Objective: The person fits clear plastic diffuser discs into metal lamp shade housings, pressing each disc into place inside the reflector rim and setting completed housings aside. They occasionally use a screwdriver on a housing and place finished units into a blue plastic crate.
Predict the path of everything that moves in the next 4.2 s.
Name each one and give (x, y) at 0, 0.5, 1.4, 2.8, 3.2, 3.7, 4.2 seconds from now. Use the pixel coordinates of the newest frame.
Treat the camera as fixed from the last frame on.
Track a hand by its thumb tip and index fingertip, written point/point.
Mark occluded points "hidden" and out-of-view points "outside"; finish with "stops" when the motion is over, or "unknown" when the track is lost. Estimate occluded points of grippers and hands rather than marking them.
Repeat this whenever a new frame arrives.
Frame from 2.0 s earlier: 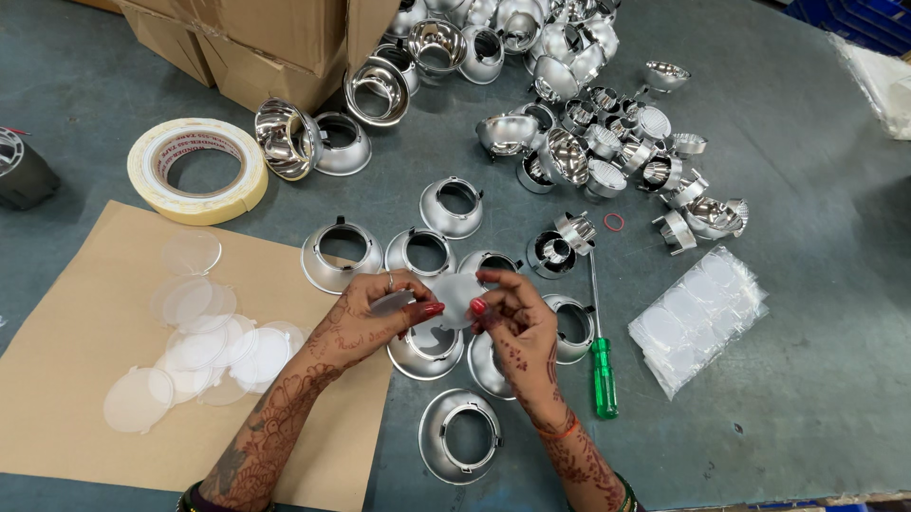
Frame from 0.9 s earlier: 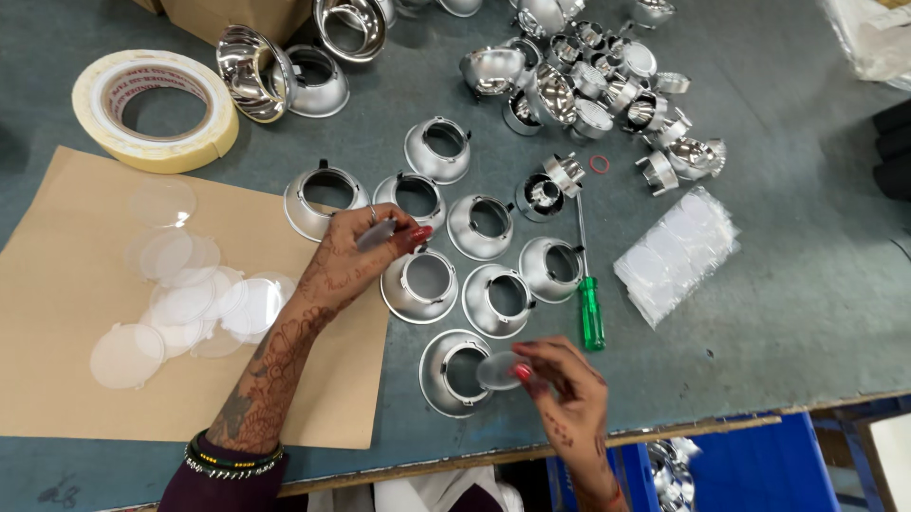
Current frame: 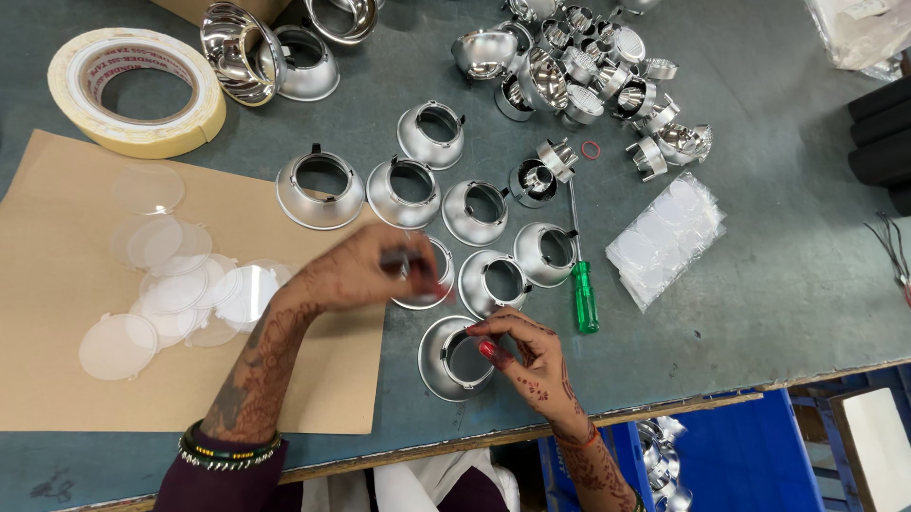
translucent plastic diffuser disc: hidden hidden hidden (443, 289) (536, 231) (526, 225) (498, 292)
stack of translucent plastic discs: (399, 260) (419, 291) (414, 279) (423, 285) (390, 258) (350, 226) (319, 233)
left hand: (443, 296)/(430, 282) (450, 343)/(426, 315) (456, 327)/(422, 303) (444, 235)/(480, 260) (435, 236)/(460, 234) (380, 224)/(394, 220) (349, 229)/(367, 228)
right hand: (481, 351)/(472, 333) (484, 354)/(470, 326) (454, 400)/(477, 330) (451, 296)/(454, 267) (555, 233)/(554, 208) (551, 250)/(542, 224) (499, 290)/(490, 271)

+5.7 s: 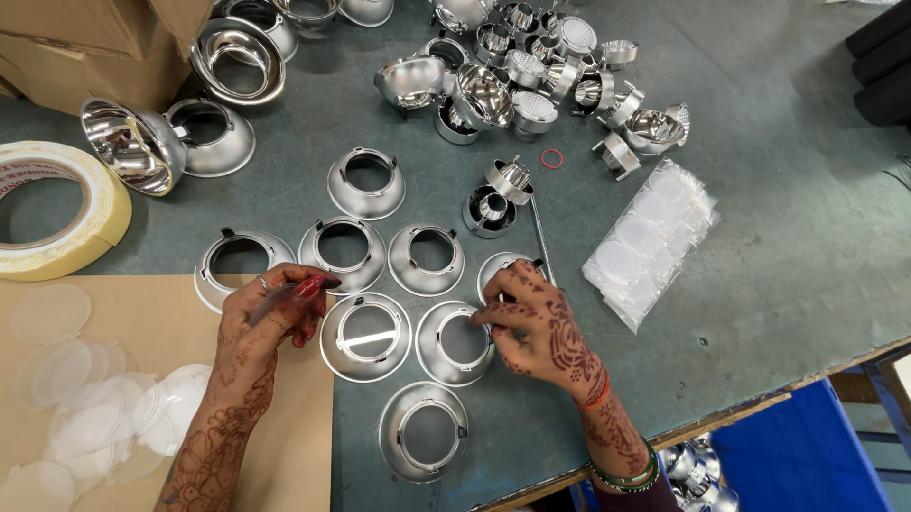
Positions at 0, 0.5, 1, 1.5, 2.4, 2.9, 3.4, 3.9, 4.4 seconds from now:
translucent plastic diffuser disc: hidden hidden hidden (531, 240) (530, 234) (524, 265) (523, 266) (514, 270) (507, 269)
stack of translucent plastic discs: (273, 303) (318, 318) (383, 382) hidden hidden hidden hidden hidden hidden
left hand: (302, 295)/(325, 283) (331, 302)/(371, 282) (412, 407)/(417, 293) (333, 343)/(368, 267) (362, 313)/(382, 298) (364, 315)/(384, 299) (365, 318)/(384, 299) (376, 323)/(385, 301) (365, 329)/(376, 304)
right hand: (499, 327)/(477, 319) (479, 326)/(458, 306) (419, 391)/(415, 375) (553, 262)/(553, 220) (543, 261)/(533, 230) (538, 253)/(540, 240) (535, 252)/(551, 260) (527, 265)/(529, 242) (526, 263)/(506, 240)

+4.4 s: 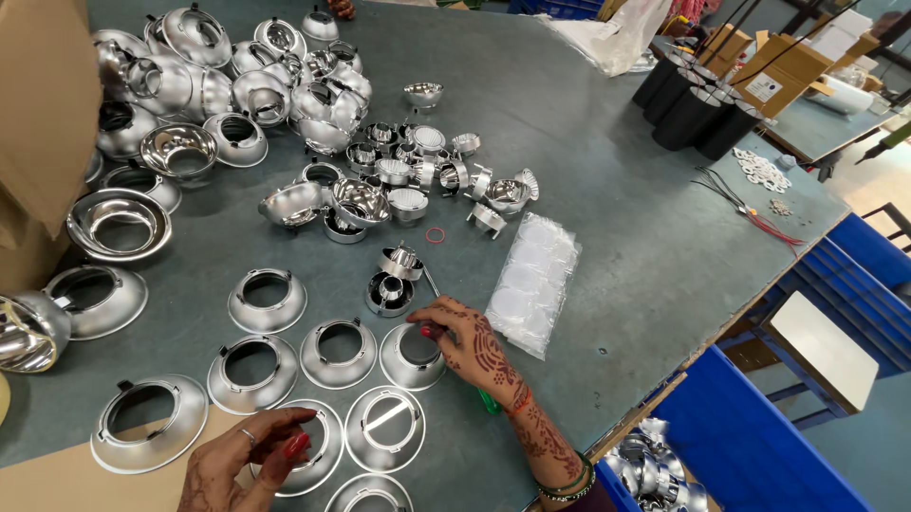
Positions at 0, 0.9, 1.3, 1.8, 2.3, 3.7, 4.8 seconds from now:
left hand: (292, 446)/(300, 416) (303, 434)/(304, 411) (301, 431)/(301, 405) (305, 428)/(303, 413) (311, 426)/(308, 406) stops
right hand: (435, 332)/(410, 318) (439, 324)/(418, 301) (435, 325)/(418, 304) (434, 327)/(417, 304) (437, 321)/(423, 301) (435, 331)/(414, 314) (438, 330)/(425, 305)

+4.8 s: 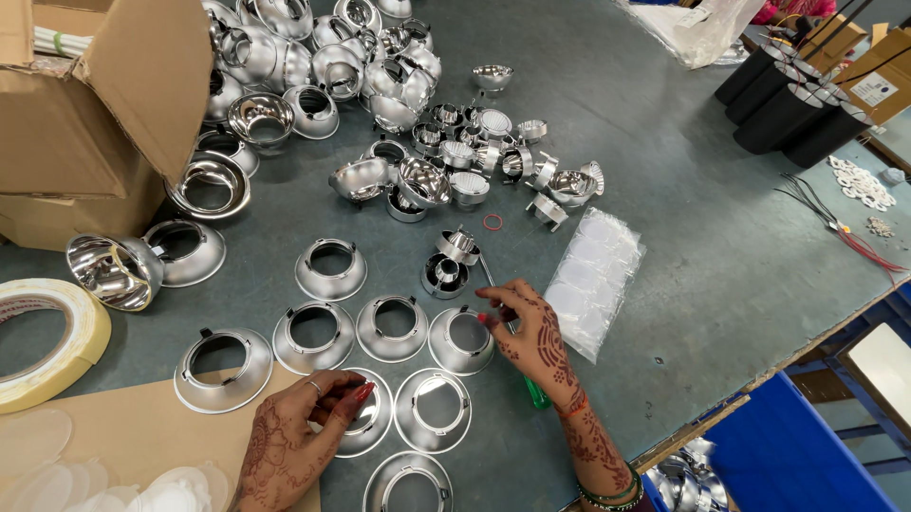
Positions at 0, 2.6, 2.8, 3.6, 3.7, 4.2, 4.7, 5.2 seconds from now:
translucent plastic diffuser disc: (468, 331) (479, 324) (479, 323) (450, 329) stops
stack of translucent plastic discs: hidden hidden hidden (22, 472) (29, 446) (63, 405) (67, 405) (38, 414)
right hand: (488, 317)/(478, 291) (453, 311)/(447, 295) (455, 309)/(449, 291) (455, 291)/(453, 264) (455, 291)/(452, 264) (450, 292)/(446, 263) (447, 293)/(443, 264) (445, 297)/(440, 268)

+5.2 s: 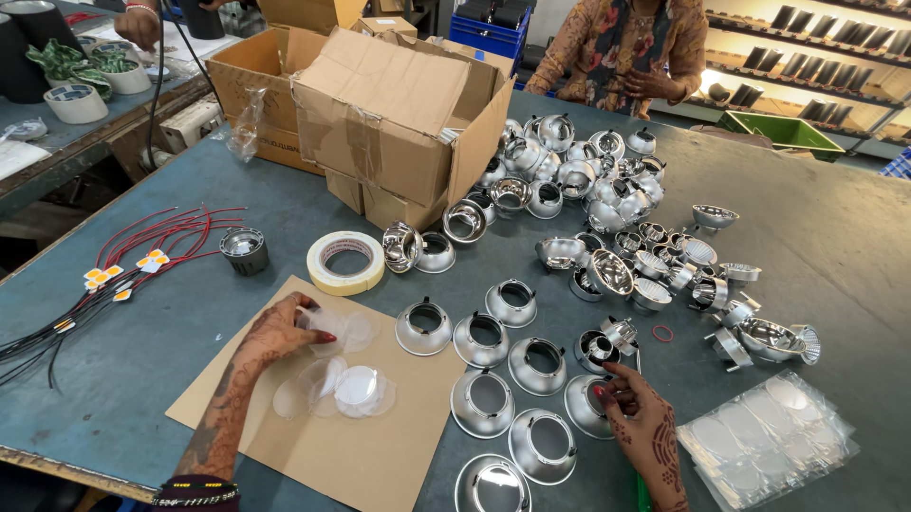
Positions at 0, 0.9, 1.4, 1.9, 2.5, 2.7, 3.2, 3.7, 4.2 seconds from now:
stack of translucent plastic discs: (322, 324) (352, 328) (353, 310) (469, 350) (501, 419) (504, 420) (522, 409) (523, 402) (523, 395)
left hand: (338, 339)/(316, 302) (367, 349)/(346, 311) (360, 312)/(362, 294) (475, 314)/(478, 326) (505, 375)/(530, 363) (503, 374)/(533, 364) (516, 393)/(538, 387) (516, 423)/(534, 385) (526, 435)/(527, 347)
right hand: (600, 392)/(606, 365) (603, 396)/(611, 367) (603, 394)/(612, 366) (546, 394)/(556, 352) (498, 453)/(517, 382) (504, 457)/(517, 389) (514, 438)/(535, 374) (516, 432)/(554, 366) (529, 434)/(539, 375)

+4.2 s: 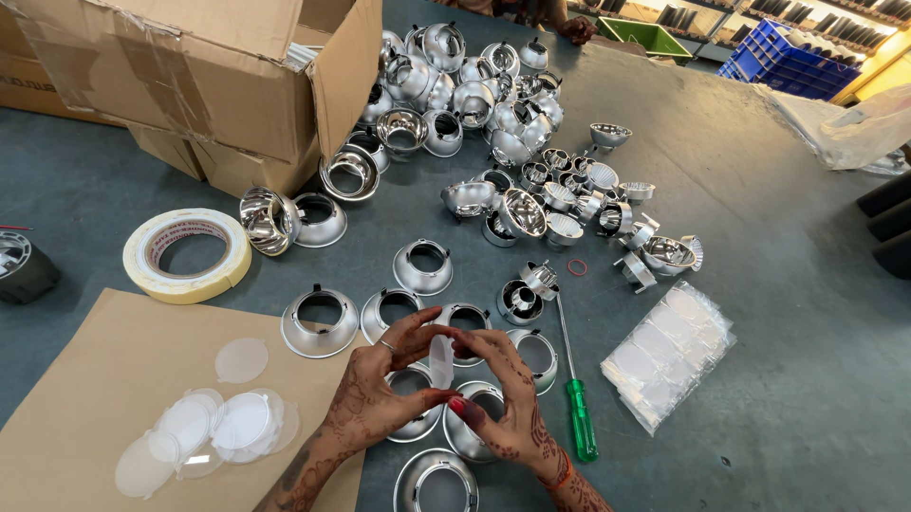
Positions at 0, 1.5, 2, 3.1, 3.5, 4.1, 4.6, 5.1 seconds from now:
stack of translucent plastic discs: (441, 361) (452, 366) (418, 344) (432, 367) (443, 378) (450, 381) (445, 375) (433, 359)
left hand: (451, 402)/(439, 308) (461, 403)/(452, 331) (422, 373)/(421, 316) (430, 387)/(440, 338) (438, 402)/(448, 362) (440, 404)/(449, 359) (436, 399)/(447, 353) (427, 376)/(436, 336)
right hand: (454, 403)/(456, 336) (467, 382)/(469, 363) (453, 380)/(450, 350) (442, 401)/(460, 341) (440, 424)/(444, 350) (443, 421)/(447, 348) (439, 419)/(450, 345) (522, 340)/(486, 323)

